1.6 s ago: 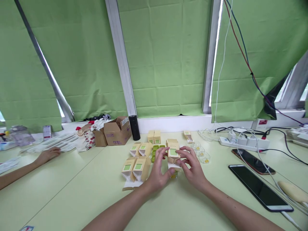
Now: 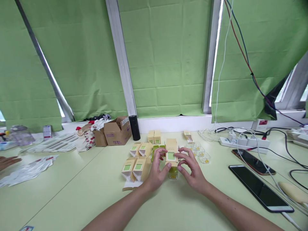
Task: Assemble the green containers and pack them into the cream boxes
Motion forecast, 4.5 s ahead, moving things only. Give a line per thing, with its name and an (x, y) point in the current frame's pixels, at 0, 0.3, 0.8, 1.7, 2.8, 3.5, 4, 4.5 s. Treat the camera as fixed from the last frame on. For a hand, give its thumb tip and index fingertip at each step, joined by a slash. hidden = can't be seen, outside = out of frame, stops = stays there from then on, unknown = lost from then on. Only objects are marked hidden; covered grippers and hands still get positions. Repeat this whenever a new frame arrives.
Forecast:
cream box with green label: (172, 154) (172, 154) (172, 154) (172, 153) (170, 149) (165, 150) (161, 149) (171, 161)
green container with clear base: (173, 173) (173, 173) (173, 173) (173, 173) (173, 173) (173, 173) (172, 172) (180, 164)
left hand: (170, 162)/(167, 152) (170, 162)/(167, 153) (172, 161)/(168, 152) (171, 163)/(168, 153) (168, 159)/(166, 150) (166, 155)/(162, 149) (162, 152)/(157, 146) (166, 161)/(161, 152)
right hand: (179, 165)/(174, 157) (178, 165)/(174, 157) (178, 164)/(175, 157) (179, 162)/(174, 157) (176, 164)/(171, 155) (174, 172)/(169, 157) (175, 171)/(170, 160) (183, 168)/(180, 163)

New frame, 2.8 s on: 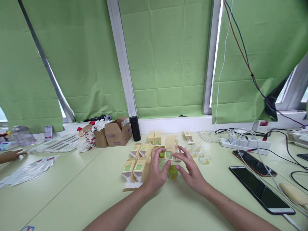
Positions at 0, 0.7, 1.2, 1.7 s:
cream box with green label: (170, 150) (166, 150) (162, 149) (172, 162)
green container with clear base: (173, 173) (173, 173) (173, 172) (181, 165)
left hand: (169, 160)/(166, 151) (167, 155)/(162, 150) (162, 153)/(158, 147) (166, 162)/(162, 153)
right hand: (177, 165)/(172, 156) (175, 173)/(170, 158) (176, 172)/(171, 161) (184, 169)/(181, 164)

